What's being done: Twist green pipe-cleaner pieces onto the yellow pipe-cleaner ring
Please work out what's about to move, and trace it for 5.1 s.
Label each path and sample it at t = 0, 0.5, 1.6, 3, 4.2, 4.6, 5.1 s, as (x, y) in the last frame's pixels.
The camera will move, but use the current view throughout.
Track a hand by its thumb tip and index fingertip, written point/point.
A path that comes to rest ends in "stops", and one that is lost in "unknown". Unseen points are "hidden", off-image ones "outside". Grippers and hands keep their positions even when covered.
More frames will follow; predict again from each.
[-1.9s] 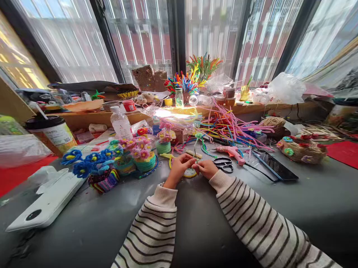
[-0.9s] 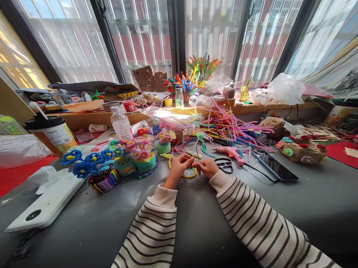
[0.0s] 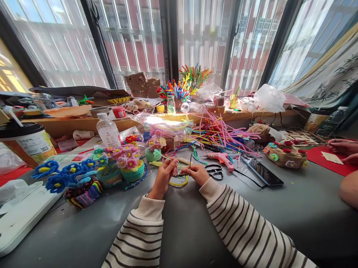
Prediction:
green pipe-cleaner flower on a stick: (157, 154) (157, 164) (179, 191) (179, 184) (175, 186) stops
thin dark strip of floral tape: (190, 161) (199, 156) (200, 156) (190, 164) (189, 160) (190, 161) (189, 163)
left hand: (177, 161)/(177, 162) (173, 165)/(178, 160) (190, 176)/(187, 180) (183, 165)/(183, 170) (186, 167)/(184, 175) (187, 169)/(188, 176) (185, 167)/(185, 175)
right hand: (182, 170)/(180, 173) (189, 162)/(187, 163) (190, 160)/(188, 167) (189, 164)/(183, 181) (185, 170)/(191, 184) (185, 171)/(190, 184) (186, 171)/(186, 187)

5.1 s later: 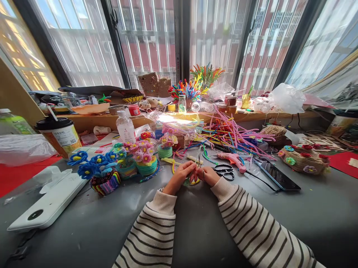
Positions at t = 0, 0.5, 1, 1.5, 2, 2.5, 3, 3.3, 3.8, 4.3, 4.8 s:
right hand: (197, 168)/(196, 184) (193, 171)/(200, 184) (194, 171)/(200, 184) (197, 169)/(192, 181) (194, 172)/(193, 183) (194, 170)/(200, 183) (193, 172)/(194, 185) stops

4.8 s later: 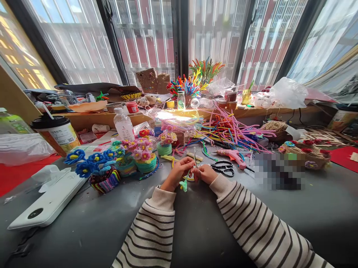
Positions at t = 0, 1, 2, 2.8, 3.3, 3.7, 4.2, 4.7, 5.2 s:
thin dark strip of floral tape: (195, 161) (192, 165) (197, 158) (200, 155) stops
right hand: (191, 169)/(196, 184) (190, 174)/(192, 188) (193, 167)/(197, 178) (197, 162)/(197, 177) (197, 164)/(198, 177) (198, 164)/(199, 177) (200, 160)/(197, 176) (199, 164)/(196, 176) (198, 163)/(196, 176)

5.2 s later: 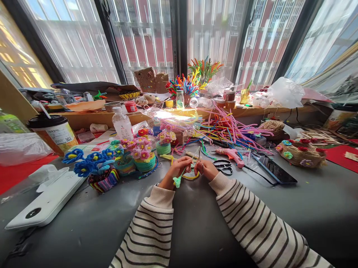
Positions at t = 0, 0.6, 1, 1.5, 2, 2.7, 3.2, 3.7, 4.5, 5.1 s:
green pipe-cleaner flower on a stick: (177, 181) (179, 181) (181, 171) hidden hidden (184, 175) (181, 177) stops
thin dark strip of floral tape: (199, 154) (200, 154) (200, 154) (193, 171) (195, 163) (197, 155) (194, 154) stops
left hand: (191, 161)/(191, 164) (192, 160)/(192, 164) (191, 155)/(189, 158) (186, 149)/(188, 150) (184, 151)/(186, 152) (190, 155)/(190, 157) (191, 157)/(191, 160) (192, 158)/(192, 162) (191, 157)/(187, 162) (192, 159)/(187, 162)
right hand: (197, 162)/(195, 175) (195, 162)/(202, 175) (196, 162)/(197, 176) (190, 188)/(189, 196) unknown

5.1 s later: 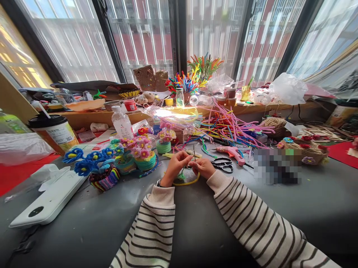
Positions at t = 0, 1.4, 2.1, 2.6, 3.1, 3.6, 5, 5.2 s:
green pipe-cleaner flower on a stick: (181, 176) (181, 175) (183, 171) (179, 168) stops
thin dark strip of floral tape: (194, 152) (197, 152) (196, 149) (194, 151) (186, 163) hidden hidden hidden
dark smartphone: (279, 168) (279, 168) (279, 168) (279, 168) (279, 168) (279, 168) (264, 158) (261, 156)
left hand: (192, 157)/(188, 161) (194, 158)/(188, 161) (191, 157)/(191, 162) (183, 152)/(183, 160) (188, 156)/(178, 160) (186, 153)/(175, 159) (190, 155)/(178, 160) (190, 155)/(178, 160)
right hand: (190, 162)/(197, 175) (192, 161)/(193, 174) (191, 155)/(193, 170) (187, 156)/(192, 172) (182, 169)/(185, 180) (235, 154)/(237, 153) (263, 165)/(275, 155) (254, 160)/(263, 151)

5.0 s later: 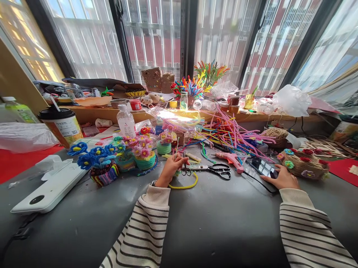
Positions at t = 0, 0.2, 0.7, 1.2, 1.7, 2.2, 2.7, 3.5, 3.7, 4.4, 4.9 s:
green pipe-cleaner flower on a stick: (176, 173) (177, 173) (177, 172) (179, 176) (183, 178) (181, 173) (178, 174) (179, 174) (178, 175) (190, 173) (188, 163)
thin dark strip of floral tape: hidden hidden (186, 168) (194, 153) (206, 150) (197, 153) (194, 153) (194, 152) (194, 152) (214, 148) (212, 148)
dark smartphone: (264, 167) (260, 165) (272, 177) stops
left hand: (189, 158)/(177, 162) (189, 158)/(177, 162) (187, 157)/(178, 162) (186, 158)/(184, 164) (194, 165)/(194, 171) (188, 158)/(188, 159) (190, 160)/(189, 162) (190, 160)/(189, 162) (191, 161)/(190, 164) (195, 168)/(195, 172) (193, 165)/(193, 161)
right hand: (262, 175)/(275, 166) (253, 169)/(263, 160) (182, 171)/(183, 176) (191, 161)/(192, 167) (197, 155)/(197, 160) (194, 159)/(191, 166) (190, 163)/(191, 171) (192, 160)/(193, 170) (191, 161)/(195, 170) (205, 151)/(202, 155) (211, 149)/(207, 153)

